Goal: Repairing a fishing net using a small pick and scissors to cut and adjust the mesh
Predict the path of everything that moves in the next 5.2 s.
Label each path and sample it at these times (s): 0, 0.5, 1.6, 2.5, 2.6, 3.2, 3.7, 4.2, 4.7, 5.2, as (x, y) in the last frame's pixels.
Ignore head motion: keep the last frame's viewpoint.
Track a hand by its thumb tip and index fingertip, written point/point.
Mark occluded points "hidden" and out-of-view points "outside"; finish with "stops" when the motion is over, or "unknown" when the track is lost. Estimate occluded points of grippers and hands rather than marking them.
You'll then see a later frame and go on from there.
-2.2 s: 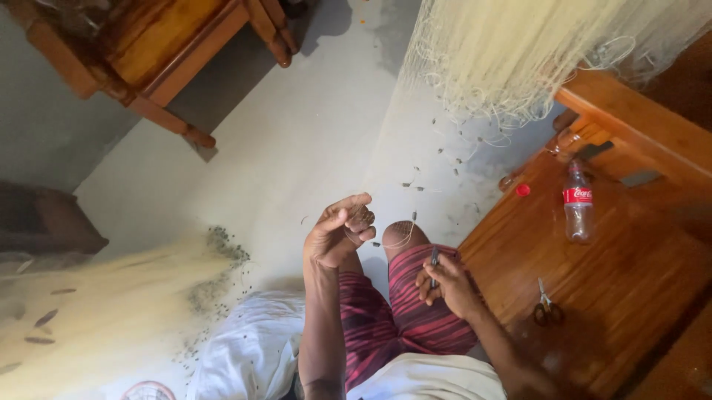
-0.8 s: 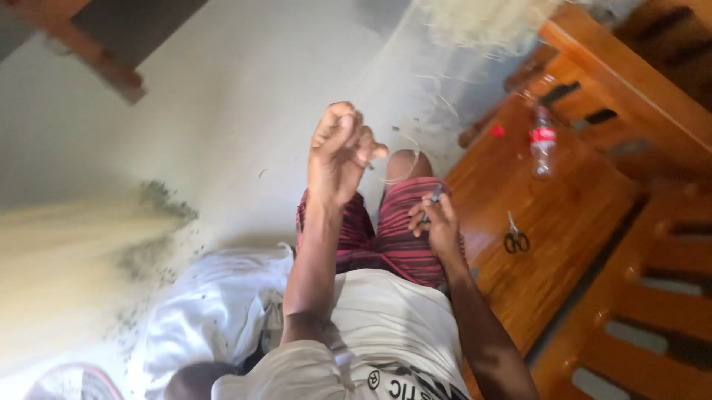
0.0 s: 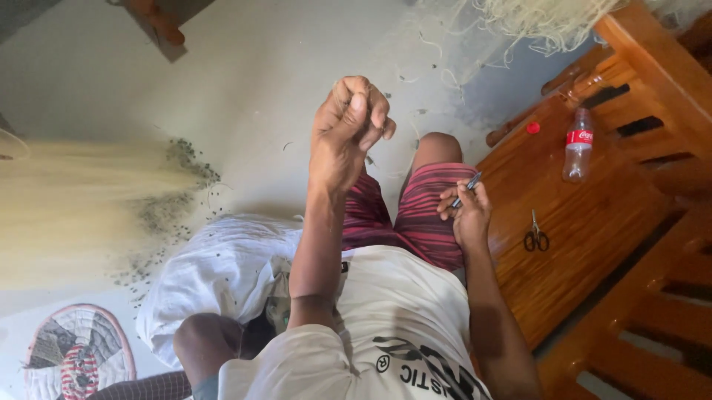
small metal pick: (466, 190) (465, 189) (466, 190) (485, 131) (483, 112) (521, 150) (515, 154) (504, 224) (498, 260) (495, 282)
pale nylon fishing net: (367, 94) (376, 86) (381, 111) (382, 127) (384, 128) (407, 137) (401, 130) (391, 116) stops
left hand: (360, 96)/(367, 102) (369, 90)/(367, 101) (390, 110)/(397, 94) (370, 109)/(373, 110) (372, 109)/(374, 111) (387, 107)/(392, 108) (379, 118)/(386, 115) (382, 104)/(383, 111) (384, 106)/(394, 109) (383, 105)/(389, 113)
right hand: (463, 186)/(462, 183) (460, 183)/(457, 184) (462, 184)/(459, 186) (463, 131)/(453, 113) (460, 121)/(441, 102) (492, 149)/(491, 151) (484, 151)/(483, 156) (510, 219)/(508, 220) (497, 277)/(497, 272) (533, 255)/(535, 251)

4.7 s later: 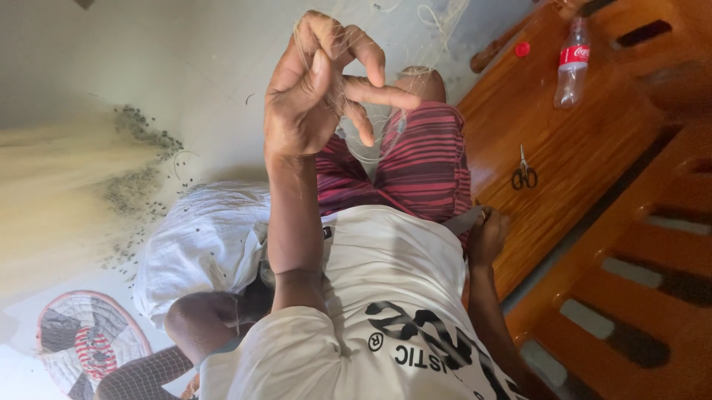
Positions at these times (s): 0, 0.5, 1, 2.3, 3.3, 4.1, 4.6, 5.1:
black-handled scissors: (523, 169) (523, 169) (522, 169) (428, 107) (417, 84) (414, 85) (420, 84) (422, 91)
small metal pick: (484, 203) (482, 221) (482, 221) hidden hidden hidden hidden hidden
pale nylon fishing net: (339, 69) (340, 71) (335, 53) (331, 45) (334, 44) (334, 44) (335, 50) (337, 52)
left hand: (323, 57)/(339, 60) (321, 56)/(334, 65) (317, 41)/(329, 49) (318, 38)/(329, 46) (324, 44)/(331, 53) (328, 54)/(338, 61) (333, 62)/(342, 69) (335, 64)/(344, 70)
right hand: (484, 217)/(483, 211) (520, 190)/(522, 185) (527, 189)/(529, 179) (447, 184)/(401, 152) (442, 145)/(396, 125) (438, 149)/(400, 130) (448, 141)/(401, 125) (446, 145)/(397, 133)

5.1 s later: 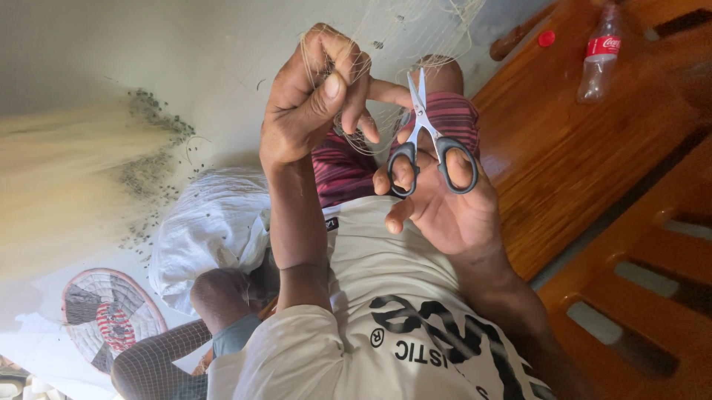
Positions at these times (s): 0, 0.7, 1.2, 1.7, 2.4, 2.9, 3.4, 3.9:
black-handled scissors: (424, 129) (423, 128) (421, 129) (421, 130) (423, 173) (425, 150) (423, 143) (421, 143)
pale nylon fishing net: (343, 64) (343, 69) (343, 71) (345, 72) (344, 68) (345, 74) (342, 81) (343, 83)
left hand: (340, 78)/(350, 81) (339, 86)/(349, 88) (342, 92)/(352, 94) (344, 91)/(358, 96) (341, 85)/(355, 88) (345, 93)/(354, 96) (342, 97)/(351, 101) (342, 100)/(351, 104)
right hand: (456, 156)/(405, 140) (454, 158)/(407, 142) (452, 157)/(404, 141) (454, 158)/(403, 142) (431, 206)/(414, 166) (435, 184)/(437, 137) (432, 175)/(433, 130) (429, 174)/(429, 132)

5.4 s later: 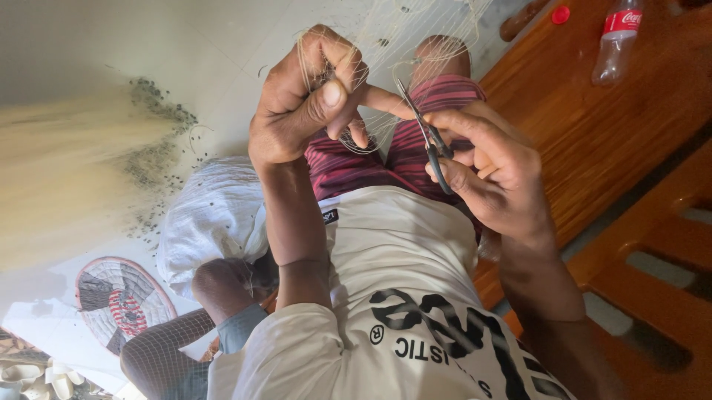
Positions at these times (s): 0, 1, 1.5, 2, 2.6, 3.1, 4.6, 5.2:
black-handled scissors: (426, 132) (425, 132) (425, 134) (426, 138) (420, 142) (433, 155) (426, 150) (433, 150)
pale nylon fishing net: (336, 66) (334, 67) (337, 70) (329, 65) (330, 70) (323, 81) (305, 104) (312, 103)
left hand: (338, 83)/(348, 92) (335, 86)/(346, 95) (341, 91)/(350, 103) (332, 88)/(344, 97) (340, 91)/(353, 89) (331, 97)/(343, 106) (315, 122)/(334, 127) (322, 123)/(337, 124)
right hand: (432, 164)/(432, 118) (432, 163)/(432, 119) (429, 165)/(429, 119) (430, 173)/(432, 124) (428, 173)/(430, 132) (451, 195)/(445, 144) (442, 170)/(443, 133) (445, 174)/(452, 134)

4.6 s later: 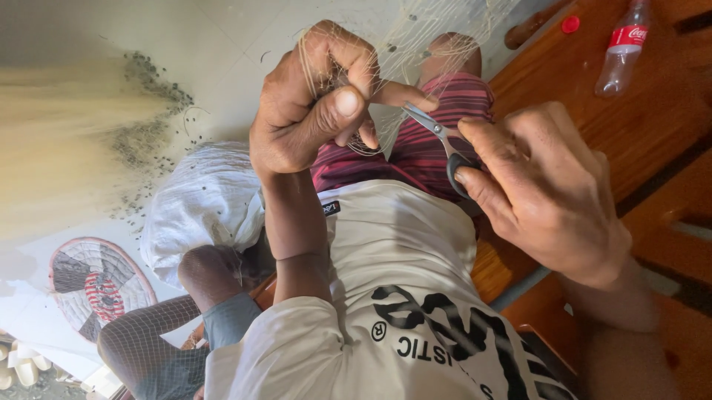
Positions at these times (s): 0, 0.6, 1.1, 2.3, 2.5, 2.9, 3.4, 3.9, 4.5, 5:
black-handled scissors: (447, 139) (455, 140) (442, 134) (460, 142) (465, 148) (467, 128) (451, 110) (426, 86) (431, 73) (433, 79)
pale nylon fishing net: (340, 74) (347, 75) (339, 70) (300, 49) (314, 36) (324, 38) (330, 50) (323, 52) (328, 49) (330, 51)
left hand: (352, 93)/(364, 104) (359, 95)/(367, 101) (351, 89)/(360, 95) outside/(299, 34) (329, 38)/(316, 46) (385, 46)/(379, 39) (378, 71)/(381, 58) (374, 73)/(380, 62) stops
right hand: (462, 160)/(466, 123) (465, 164)/(476, 125) (452, 163)/(464, 116) (471, 169)/(485, 118) (475, 181)/(488, 128) (477, 163)/(488, 114) (459, 146)/(472, 89) (437, 113)/(454, 60) (448, 106)/(458, 45) (450, 111)/(460, 47)

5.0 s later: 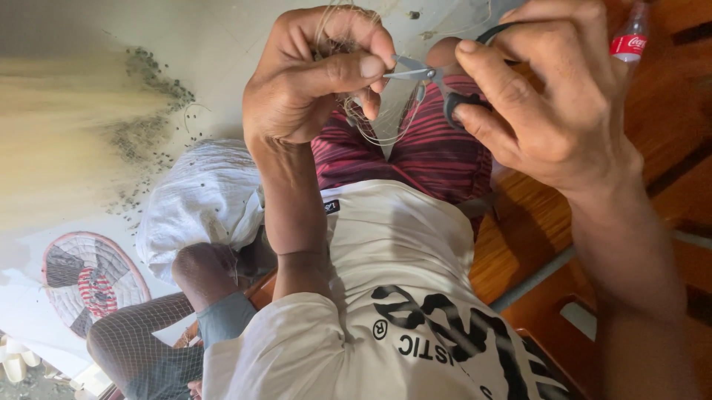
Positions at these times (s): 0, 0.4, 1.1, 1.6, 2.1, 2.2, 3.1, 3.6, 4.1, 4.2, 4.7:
black-handled scissors: (441, 73) (436, 67) (438, 67) (542, 57) (492, 95) (478, 105) (406, 111) (406, 99) (412, 82) (412, 83) (413, 91)
pale nylon fishing net: (338, 43) (340, 41) (348, 39) (342, 40) outside outside (307, 6) (309, 6) (312, 8) (315, 8) (319, 7)
left hand: (383, 65)/(392, 59) (383, 63)/(394, 52) (384, 62)/(397, 54) (339, 13)/(348, 10) (391, 24)/(311, 26) (398, 12)/(306, 24) (380, 0)/(366, 22) (387, 13)/(316, 42) (397, 23)/(327, 45) (397, 23)/(328, 42) (390, 29)/(317, 50)
right hand: (456, 105)/(468, 42) (454, 92)/(463, 38) (455, 88)/(458, 37) (522, 107)/(535, 37) (485, 154)/(471, 88) (473, 156)/(456, 96) (410, 146)/(391, 101) (411, 139)/(396, 89) (415, 121)/(407, 70) (414, 119)/(407, 68) (413, 125)/(401, 82)

